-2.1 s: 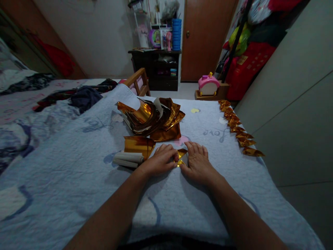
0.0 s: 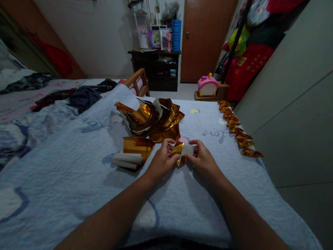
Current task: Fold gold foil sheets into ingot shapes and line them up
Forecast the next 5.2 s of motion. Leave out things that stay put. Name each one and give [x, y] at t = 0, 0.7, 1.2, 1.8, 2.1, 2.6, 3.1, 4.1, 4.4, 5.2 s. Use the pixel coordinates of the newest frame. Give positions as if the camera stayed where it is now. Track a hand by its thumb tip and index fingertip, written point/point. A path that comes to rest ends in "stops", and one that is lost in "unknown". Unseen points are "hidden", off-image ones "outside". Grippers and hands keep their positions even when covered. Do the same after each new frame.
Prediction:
folded gold foil sheet: [182, 152] [182, 155] [182, 156] [183, 157] stops
left hand: [180, 155]/[176, 145] [178, 159]/[183, 147] [178, 159]/[182, 153] [180, 159]/[185, 152] [182, 160]/[185, 155] [184, 161]/[187, 156] [184, 161]/[187, 156] [184, 163]/[188, 158] [185, 163]/[189, 157] [183, 162]/[185, 160]
right hand: [185, 155]/[188, 145] [188, 156]/[188, 148] [190, 155]/[187, 147] [186, 158]/[187, 150] [186, 158]/[187, 150] [186, 158]/[185, 154] [188, 158]/[184, 156] [186, 155]/[183, 155] [186, 156]/[183, 155] [187, 158]/[185, 158]

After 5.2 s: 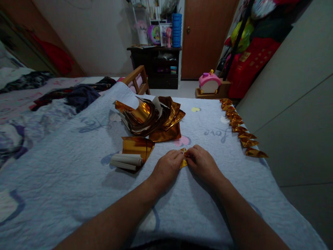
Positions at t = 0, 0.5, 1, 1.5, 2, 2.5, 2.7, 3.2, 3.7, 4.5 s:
right hand: [188, 158]/[186, 158] [187, 157]/[186, 159] [187, 157]/[186, 159] [190, 156]/[184, 158] [191, 155]/[183, 154] [189, 156]/[185, 156] [188, 157]/[185, 156] [190, 158]/[185, 160] [193, 163]/[188, 168] [192, 162]/[189, 161]

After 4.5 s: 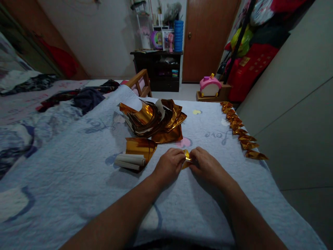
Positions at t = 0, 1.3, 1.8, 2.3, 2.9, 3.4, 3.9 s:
folded gold foil sheet: [187, 159] [186, 158] [186, 158] [186, 158] [186, 156] [186, 155] [185, 152]
left hand: [184, 160]/[189, 160] [185, 167]/[186, 164] [185, 169]/[186, 164] [185, 168]/[185, 166] [182, 168]/[188, 166] [184, 166]/[187, 163] [180, 159]/[184, 159]
right hand: [194, 163]/[191, 162] [191, 165]/[187, 164] [189, 164]/[184, 161] [191, 156]/[189, 158] [189, 158]/[187, 159] [191, 156]/[189, 158] [192, 155]/[189, 155]

